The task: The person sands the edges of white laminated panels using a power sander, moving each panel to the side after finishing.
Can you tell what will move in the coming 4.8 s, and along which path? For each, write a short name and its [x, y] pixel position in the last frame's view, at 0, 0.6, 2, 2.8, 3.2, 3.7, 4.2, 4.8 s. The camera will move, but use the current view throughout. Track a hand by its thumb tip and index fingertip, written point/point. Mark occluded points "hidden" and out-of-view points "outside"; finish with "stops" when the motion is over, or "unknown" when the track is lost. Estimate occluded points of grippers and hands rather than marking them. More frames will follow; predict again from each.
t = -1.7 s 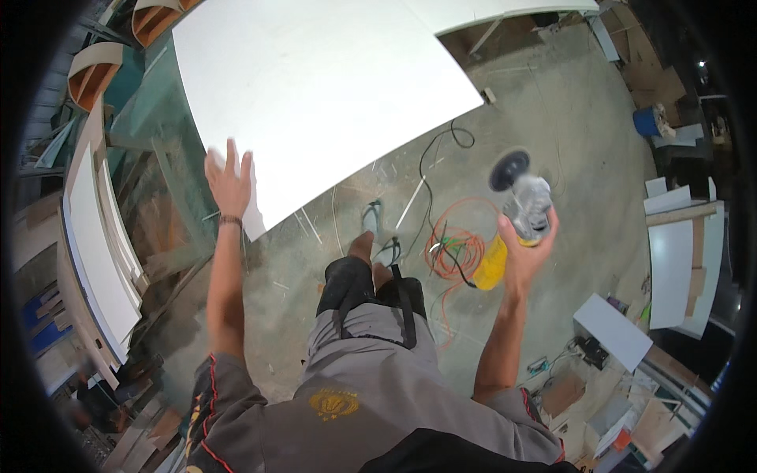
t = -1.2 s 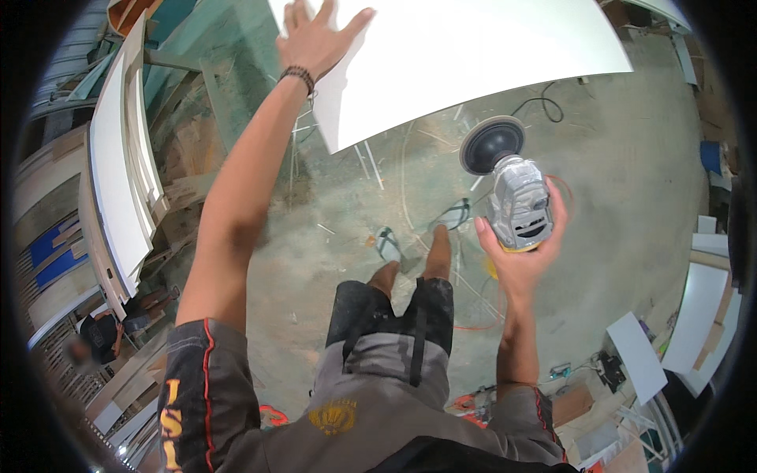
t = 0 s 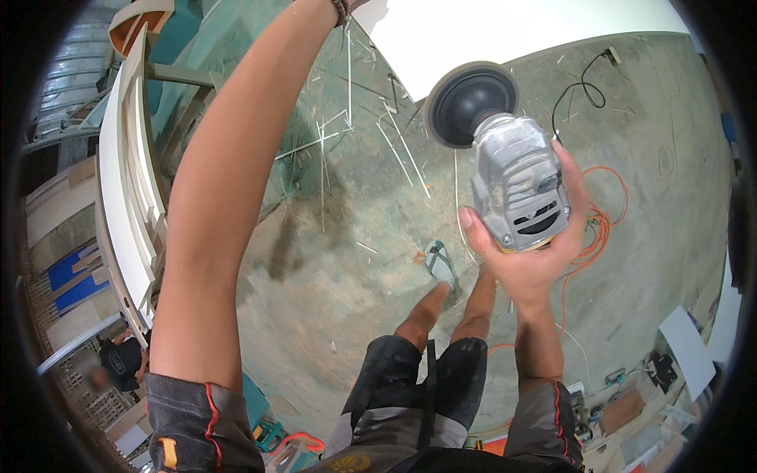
yellow and grey power sander: [513, 180] [504, 185] [612, 131] [672, 100] [691, 94] [701, 91] [703, 96] [692, 88]
right hand: [469, 216]/[554, 148] [462, 222]/[545, 153] [577, 149]/[632, 112] [658, 102]/[681, 90] [682, 91]/[695, 86] unknown

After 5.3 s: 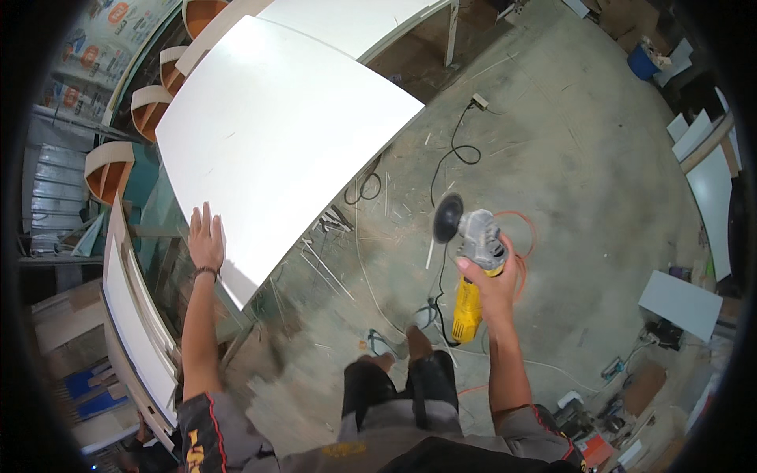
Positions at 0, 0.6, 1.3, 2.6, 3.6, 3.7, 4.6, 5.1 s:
yellow and grey power sander: [473, 260] [570, 324] [599, 154] [613, 91] [574, 76] [560, 69] [575, 103] [571, 106]
white laminated panel: [272, 136] [272, 136] [271, 154] [250, 160] [264, 219] stops
left hand: [217, 219]/[205, 205] [213, 212]/[202, 206] [236, 182]/[218, 180] [320, 199]/[317, 212] [231, 349]/[236, 373] [223, 338]/[217, 362] [176, 296]/[186, 310] [167, 286]/[176, 303]
right hand: [462, 262]/[490, 233] [582, 298]/[592, 287] [595, 127]/[598, 131] [609, 59]/[605, 62] [578, 41]/[572, 42] [567, 37]/[563, 39] [576, 63]/[575, 69] [572, 69]/[567, 73]

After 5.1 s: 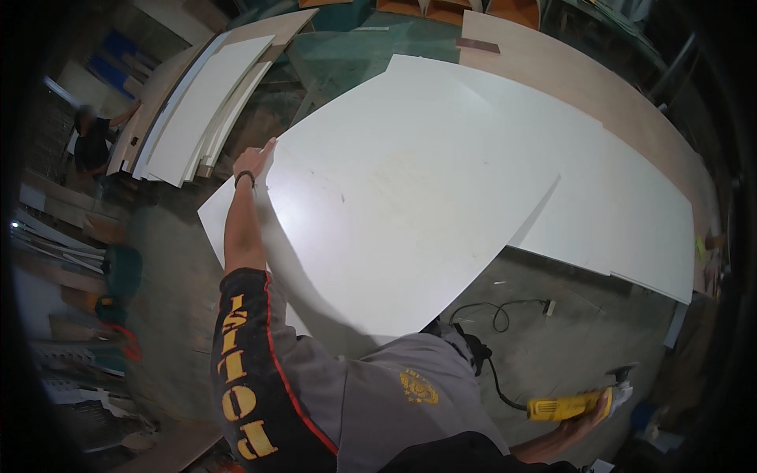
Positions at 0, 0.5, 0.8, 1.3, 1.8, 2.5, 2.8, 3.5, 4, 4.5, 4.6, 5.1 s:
yellow and grey power sander: [580, 404] [577, 388] [577, 379] [589, 366] hidden hidden hidden [597, 330] [580, 350] [570, 353] [566, 358] [583, 361]
white laminated panel: [384, 201] [373, 199] [351, 199] [326, 201] [314, 213] [321, 194] [317, 196] [309, 177] [300, 123] [278, 118] stops
left hand: [274, 142]/[261, 153] [270, 143]/[254, 153] [250, 147]/[235, 159] [221, 162]/[211, 176] [210, 183]/[200, 201] [207, 199]/[179, 209] [213, 286]/[217, 292] [256, 282]/[271, 271] [252, 201]/[248, 215] [260, 182]/[223, 185] [296, 174]/[259, 166] [350, 228]/[317, 208]
right hand: [606, 393]/[604, 389] [603, 378]/[598, 377] [600, 368]/[597, 366] [613, 352]/[611, 350] unknown

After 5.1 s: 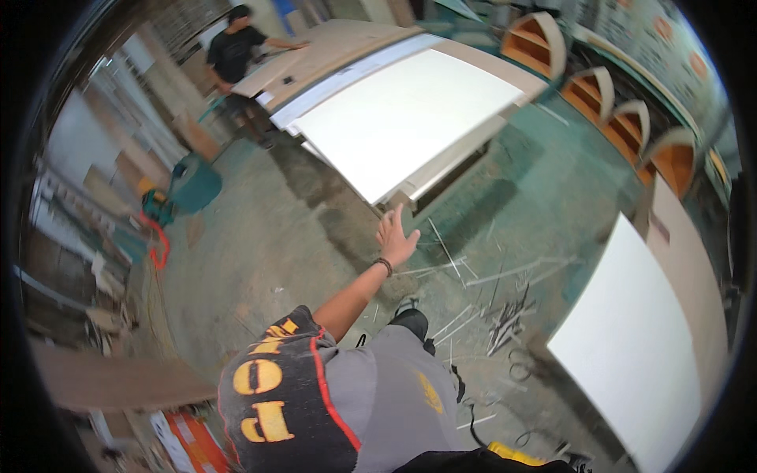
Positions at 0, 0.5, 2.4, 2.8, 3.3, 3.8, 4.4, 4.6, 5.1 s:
yellow and grey power sander: [529, 459] [564, 412] [488, 281] [489, 278] [493, 276] [493, 279] [492, 279] [460, 246] [378, 221]
left hand: [416, 233]/[398, 204] [378, 221]/[358, 202] [339, 189]/[323, 166] [369, 201]/[360, 179] [371, 202]/[362, 182] [371, 201]/[362, 181] [344, 318]/[338, 325] [321, 312]/[319, 318] [337, 213]/[360, 219]
right hand: [562, 447]/[560, 444] [576, 376]/[574, 373] [504, 255]/[499, 255] [507, 253]/[502, 253] [509, 251]/[504, 249] [511, 252]/[506, 253] [515, 250]/[509, 254] [479, 219]/[479, 225] [391, 201]/[420, 224]

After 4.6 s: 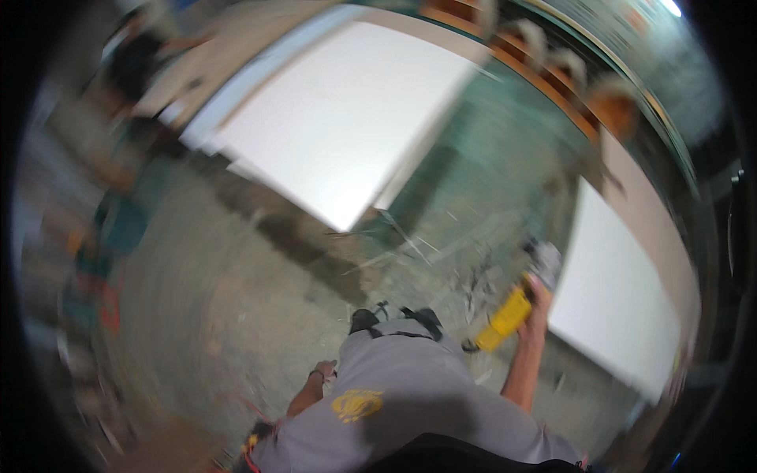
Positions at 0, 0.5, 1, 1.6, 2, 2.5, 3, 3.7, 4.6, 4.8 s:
yellow and grey power sander: [516, 304] [484, 331] [478, 362] [489, 390] [491, 384] [486, 350] [449, 289] [436, 267] [439, 267] [448, 271]
left hand: [337, 362]/[334, 366] [397, 310]/[414, 303] [422, 373]/[438, 358] [448, 397]/[458, 378] [457, 389]/[468, 373] [478, 205]/[483, 183] [502, 219]/[511, 199] stops
right hand: [531, 280]/[525, 281] [503, 317]/[512, 317] [497, 371]/[494, 366] [511, 403]/[497, 384] [514, 390]/[504, 378] [484, 345]/[500, 356] [429, 288]/[467, 294] [417, 269]/[455, 272] [420, 268]/[457, 271] [428, 270]/[465, 276]

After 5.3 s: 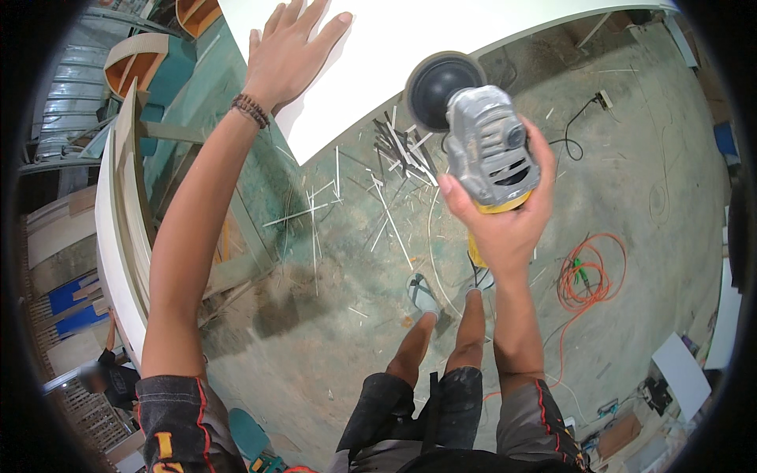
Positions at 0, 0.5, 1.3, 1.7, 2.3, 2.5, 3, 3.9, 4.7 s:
yellow and grey power sander: [487, 151] [465, 177] [422, 191] [397, 206] [503, 148] [485, 155] [527, 130] [559, 114] [538, 120]
left hand: [340, 25]/outside [345, 19]/outside [343, 20]/outside [342, 20]/outside [338, 22]/outside [338, 23]/outside [333, 34]/outside outside outside
right hand: [444, 182]/[521, 121] [426, 217]/[499, 146] [393, 229]/[454, 159] [376, 245]/[433, 169] [461, 171]/[532, 118] [444, 193]/[515, 124] [486, 158]/[554, 101] [532, 148]/[586, 90] [509, 157]/[567, 94]

